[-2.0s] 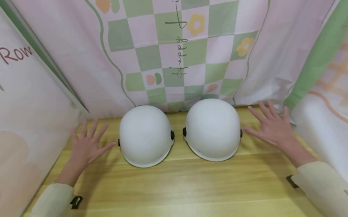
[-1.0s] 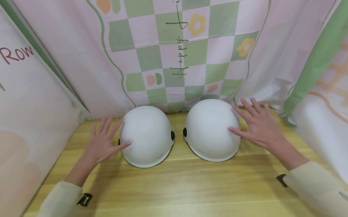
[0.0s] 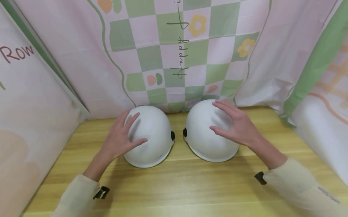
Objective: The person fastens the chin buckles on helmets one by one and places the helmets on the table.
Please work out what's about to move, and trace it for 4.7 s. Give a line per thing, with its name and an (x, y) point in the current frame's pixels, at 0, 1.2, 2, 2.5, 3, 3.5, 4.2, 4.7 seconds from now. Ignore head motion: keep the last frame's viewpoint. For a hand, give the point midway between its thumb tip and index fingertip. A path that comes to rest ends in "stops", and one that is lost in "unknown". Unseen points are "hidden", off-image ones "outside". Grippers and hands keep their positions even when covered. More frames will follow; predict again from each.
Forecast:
left hand: (150, 127) (151, 126) (150, 127) (142, 124) (137, 123) (138, 123) (132, 123) (129, 121)
right hand: (219, 116) (183, 131) (178, 130) (175, 129) (174, 127) (174, 127) (173, 126) (172, 123)

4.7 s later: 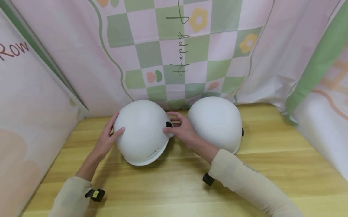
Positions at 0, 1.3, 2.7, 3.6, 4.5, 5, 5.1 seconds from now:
white helmet with chin strap: (143, 133) (145, 130) (142, 129) (136, 129) (129, 127) (126, 126) (123, 126)
left hand: (129, 119) (135, 119) (155, 125) (143, 119) (123, 115) (111, 115) (108, 115)
right hand: (172, 121) (174, 113) (169, 105) (174, 107) (178, 122) (178, 125) (177, 127)

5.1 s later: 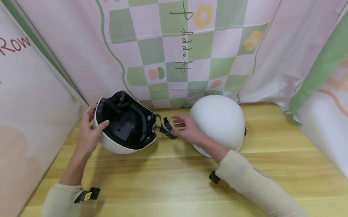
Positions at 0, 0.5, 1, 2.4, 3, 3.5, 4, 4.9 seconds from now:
white helmet with chin strap: (125, 123) (120, 123) (120, 125) (123, 128) (120, 129) (122, 131) stops
left hand: (110, 112) (101, 112) (100, 117) (102, 126) (98, 125) (103, 126) (108, 127) (112, 129)
right hand: (178, 125) (176, 127) (178, 120) (176, 107) (176, 106) (172, 107) (170, 109) (164, 114)

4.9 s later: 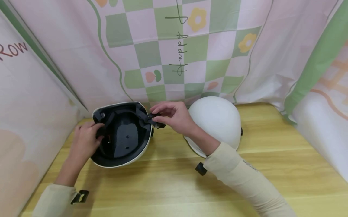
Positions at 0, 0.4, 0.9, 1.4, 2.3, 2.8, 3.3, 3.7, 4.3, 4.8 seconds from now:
left hand: (110, 131) (110, 135) (112, 134) (114, 130) (117, 131) (119, 125) (115, 122) (116, 122) (119, 122) (121, 123)
right hand: (161, 116) (158, 118) (158, 119) (158, 120) (156, 120) (150, 121) (143, 123) (142, 125) (141, 122) (137, 123)

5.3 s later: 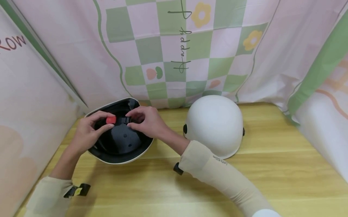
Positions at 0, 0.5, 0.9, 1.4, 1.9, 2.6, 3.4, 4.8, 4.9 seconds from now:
left hand: (122, 121) (123, 124) (123, 125) (126, 125) (125, 125) (128, 125) (127, 127) (108, 123) (108, 121)
right hand: (134, 121) (132, 122) (132, 123) (133, 123) (132, 124) (130, 123) (134, 126) (147, 116) (150, 114)

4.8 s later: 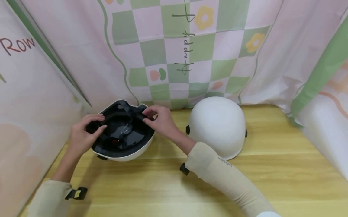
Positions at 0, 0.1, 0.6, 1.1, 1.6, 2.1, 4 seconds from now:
white helmet with chin strap: (121, 131) (122, 131) (120, 132) (121, 134) (124, 136) (126, 135) (129, 130)
left hand: (112, 123) (112, 121) (102, 123) (101, 126) (103, 125) (106, 121) (104, 125)
right hand: (150, 117) (153, 114) (155, 113) (155, 116) (158, 116) (161, 118) (167, 128)

